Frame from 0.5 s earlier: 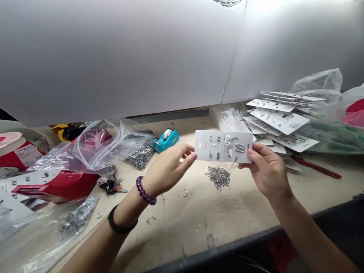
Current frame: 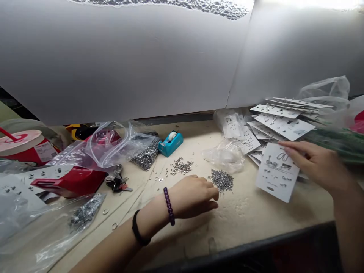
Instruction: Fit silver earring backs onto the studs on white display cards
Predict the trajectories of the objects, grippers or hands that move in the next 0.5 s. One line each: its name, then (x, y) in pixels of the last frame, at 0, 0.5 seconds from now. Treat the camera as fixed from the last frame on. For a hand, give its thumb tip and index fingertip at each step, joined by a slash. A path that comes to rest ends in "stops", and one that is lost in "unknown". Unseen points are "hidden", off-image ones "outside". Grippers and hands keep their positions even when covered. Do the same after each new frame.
white earring display card: (278, 171) (270, 179)
right hand: (282, 149)/(276, 144) (251, 155)/(248, 142)

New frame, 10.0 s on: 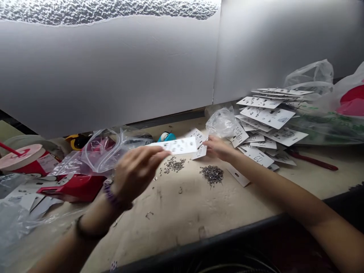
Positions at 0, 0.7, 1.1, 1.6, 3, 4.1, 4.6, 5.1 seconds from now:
white earring display card: (175, 146) (203, 148) (203, 150) hidden hidden hidden hidden hidden
white earring display card: (198, 143) (203, 135) hidden hidden hidden hidden hidden hidden
bunch of white earring cards: hidden hidden (200, 110) (212, 130) (206, 137) (196, 142) (194, 141) (190, 146)
left hand: (159, 158)/(165, 153) (199, 145)/(202, 138) (180, 121)/(188, 121) (195, 139)/(183, 131) (227, 209)/(231, 198) (191, 136)/(185, 120) (188, 133)/(182, 129) (170, 142)/(163, 131)
right hand: (200, 143)/(197, 139) (238, 174)/(230, 166) (247, 142)/(229, 146) (220, 140)/(222, 137) (248, 137)/(255, 120) (187, 117)/(183, 117) (204, 122)/(203, 112) (182, 157)/(173, 136)

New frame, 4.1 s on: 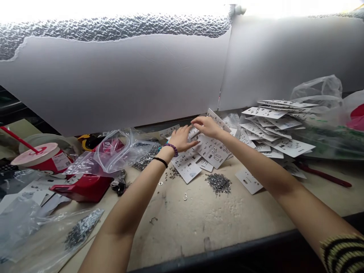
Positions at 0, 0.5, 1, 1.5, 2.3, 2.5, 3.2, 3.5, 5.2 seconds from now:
small crumpled clear plastic bag: (231, 123) (231, 123) (231, 123) (231, 123) (231, 123) (231, 123) (231, 123) (231, 123) (225, 135)
bunch of white earring cards: (202, 148) (200, 147) (196, 151) (197, 151) (194, 147) (191, 140) (184, 138) (189, 137) (196, 131)
left hand: (198, 142)/(192, 126) (195, 139)/(189, 134) (177, 146)/(171, 136) (170, 154)/(185, 148) (177, 160)/(184, 153) (180, 150)/(183, 137) (193, 153)/(187, 139) (194, 154)/(185, 146) (172, 132)/(171, 131)
right hand: (195, 123)/(191, 123) (212, 129)/(211, 119) (189, 163)/(181, 141) (202, 173)/(188, 158) (203, 147)/(194, 146) (207, 132)/(196, 128) (194, 141)/(184, 133) (205, 137)/(198, 136) (223, 141)/(219, 132)

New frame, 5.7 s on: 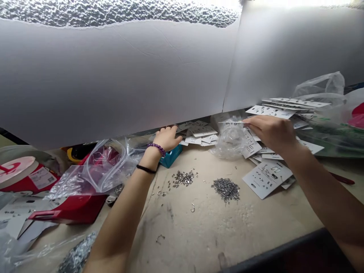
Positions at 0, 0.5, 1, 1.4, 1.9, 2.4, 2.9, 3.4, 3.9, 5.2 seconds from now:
bunch of white earring cards: hidden hidden hidden hidden hidden hidden hidden (274, 115) (274, 115) (202, 123)
left hand: (183, 135)/(178, 128) (188, 137)/(187, 129) (211, 164)/(210, 158) (235, 186)/(232, 177) (228, 187)/(226, 185) (227, 188)/(226, 187) (235, 184)/(234, 180) (232, 197)/(228, 186) (227, 188)/(229, 181) (192, 112)/(191, 119)
right hand: (244, 124)/(239, 126) (208, 135)/(206, 127) (226, 193)/(221, 184) (235, 178)/(227, 174) (238, 185)/(230, 183) (233, 189)/(229, 187) (240, 182)/(235, 178) (236, 197)/(228, 187) (236, 185)/(229, 181) (207, 121)/(215, 113)

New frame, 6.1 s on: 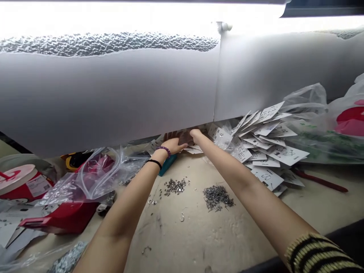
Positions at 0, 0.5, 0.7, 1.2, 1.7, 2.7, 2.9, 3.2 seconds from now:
bunch of white earring cards: (187, 140) (197, 142) (190, 139) stops
left hand: (188, 144)/(181, 139) (196, 155)/(194, 143) (212, 161)/(211, 147) (247, 157)/(238, 126) (247, 162)/(242, 134) (227, 173)/(227, 159) (199, 193)/(198, 180) (189, 193)/(191, 187)

